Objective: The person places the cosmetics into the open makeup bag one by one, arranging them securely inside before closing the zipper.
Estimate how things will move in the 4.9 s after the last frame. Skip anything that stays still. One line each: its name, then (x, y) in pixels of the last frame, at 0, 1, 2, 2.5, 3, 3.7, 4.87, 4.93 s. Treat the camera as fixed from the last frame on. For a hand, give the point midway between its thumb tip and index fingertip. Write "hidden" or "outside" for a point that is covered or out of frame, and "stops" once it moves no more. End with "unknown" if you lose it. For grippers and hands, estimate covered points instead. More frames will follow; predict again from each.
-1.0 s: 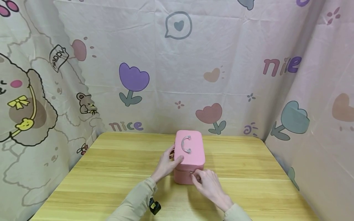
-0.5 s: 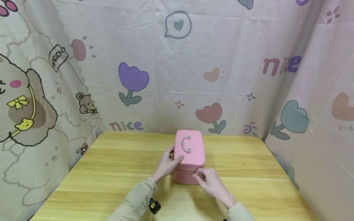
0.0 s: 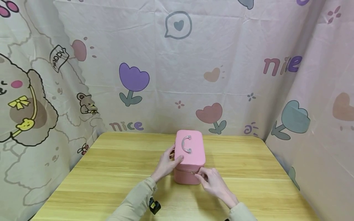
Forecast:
left hand: (176, 151) (176, 151) (175, 151) (174, 150) (170, 149) (170, 152) (163, 148) (163, 148)
right hand: (194, 180) (206, 170) (205, 163) (201, 167) (195, 172) (190, 173) (178, 172) (178, 172)

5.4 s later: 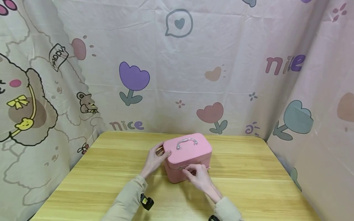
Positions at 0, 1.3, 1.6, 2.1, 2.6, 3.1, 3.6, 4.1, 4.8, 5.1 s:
right hand: (179, 173) (191, 170) (196, 168) (200, 167) (200, 167) (198, 168) (195, 170) (195, 170) (192, 171) (191, 172)

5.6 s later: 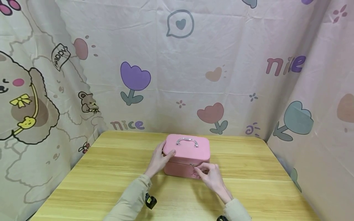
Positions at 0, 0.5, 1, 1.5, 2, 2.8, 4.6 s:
right hand: (191, 172) (195, 172) (206, 172) (206, 170) (204, 171) (193, 176) (191, 179)

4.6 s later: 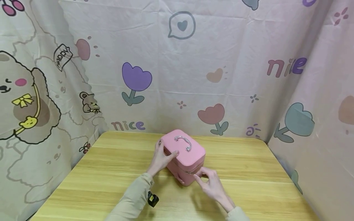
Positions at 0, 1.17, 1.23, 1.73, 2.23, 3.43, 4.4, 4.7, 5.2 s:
right hand: (192, 179) (204, 170) (204, 170) unknown

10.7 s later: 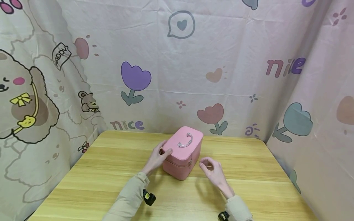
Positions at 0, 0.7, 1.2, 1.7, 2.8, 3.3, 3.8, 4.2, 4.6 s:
left hand: (166, 145) (166, 145) (166, 146) (166, 147) (166, 149) (163, 146) (164, 137) (167, 133) (166, 134)
right hand: (197, 165) (194, 153) (188, 151) (188, 152) (189, 150) (191, 150) stops

